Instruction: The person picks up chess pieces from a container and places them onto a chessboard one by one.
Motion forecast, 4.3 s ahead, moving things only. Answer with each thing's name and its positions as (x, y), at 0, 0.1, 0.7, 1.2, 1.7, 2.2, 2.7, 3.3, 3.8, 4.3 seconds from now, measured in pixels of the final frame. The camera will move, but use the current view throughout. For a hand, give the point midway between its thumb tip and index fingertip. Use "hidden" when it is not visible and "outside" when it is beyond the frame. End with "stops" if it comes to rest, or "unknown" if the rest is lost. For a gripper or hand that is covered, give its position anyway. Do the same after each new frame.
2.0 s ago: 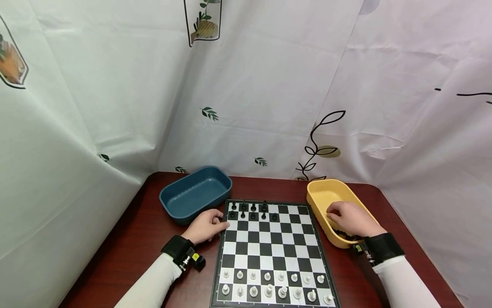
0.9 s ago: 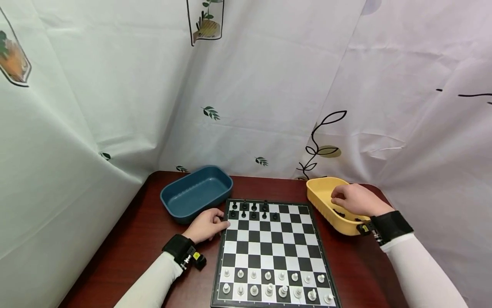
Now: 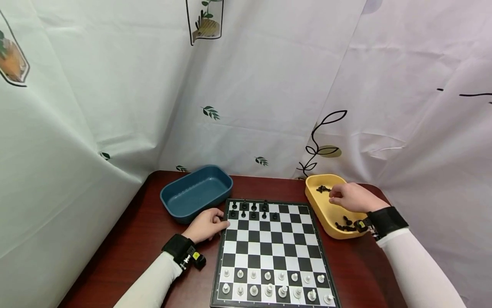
tall black chess piece: (327, 189) (327, 189) (327, 189) (326, 188) (327, 189) (326, 192) (327, 195) (325, 193) (316, 188) (296, 192)
right hand: (333, 202) (332, 201) (331, 191) (330, 190) (331, 193) (332, 194) (332, 197) (330, 194) (319, 187) (298, 192)

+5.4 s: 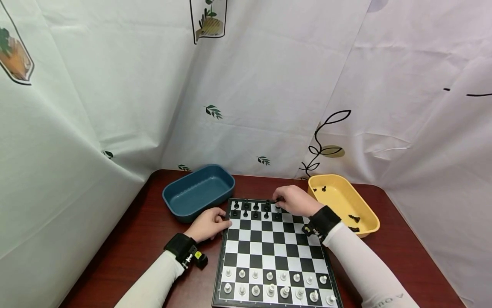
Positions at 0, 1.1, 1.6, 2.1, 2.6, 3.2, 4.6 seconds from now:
right hand: (277, 205) (276, 207) (276, 207) (280, 201) (300, 192) (320, 187) (324, 194)

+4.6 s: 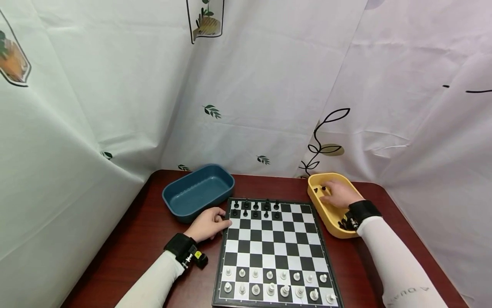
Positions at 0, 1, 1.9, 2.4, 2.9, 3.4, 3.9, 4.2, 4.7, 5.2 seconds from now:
black chess pawn: (324, 188) (323, 191) (323, 192) (324, 193) (325, 191) (316, 192) (300, 203) (293, 210) (289, 214) (287, 215)
right hand: (324, 193) (322, 198) (324, 196) (327, 192) (328, 190) (321, 191) (302, 202) (295, 209) (290, 215) (287, 217)

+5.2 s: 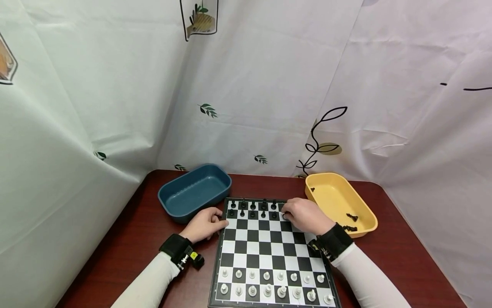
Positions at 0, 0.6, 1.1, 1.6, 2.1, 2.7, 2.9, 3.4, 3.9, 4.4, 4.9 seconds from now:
right hand: (285, 217) (285, 216) (285, 215) (294, 206) (324, 190) (340, 197) (342, 201) (355, 214) (358, 217) stops

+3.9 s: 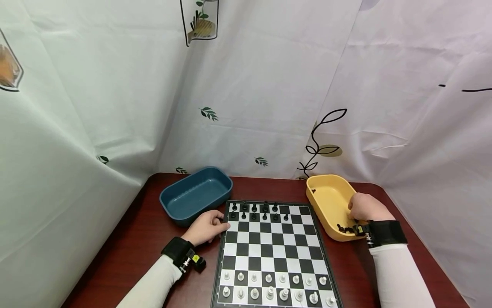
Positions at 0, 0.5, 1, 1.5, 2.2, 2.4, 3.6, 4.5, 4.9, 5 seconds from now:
black chess bishop: (354, 218) (353, 218) (353, 217) (349, 216) (345, 212) (344, 210) (319, 192) (292, 201) (287, 206) (286, 207)
right hand: (360, 218) (362, 219) (362, 221) (359, 224) (354, 217) (353, 215) (321, 193) (293, 200) (287, 206) (287, 206)

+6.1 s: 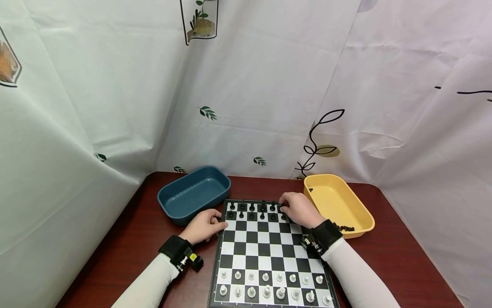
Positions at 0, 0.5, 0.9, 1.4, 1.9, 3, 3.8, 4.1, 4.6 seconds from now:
right hand: (282, 208) (287, 202) (296, 196) (318, 186) (325, 188) (317, 193) (317, 195) (317, 197) (320, 198)

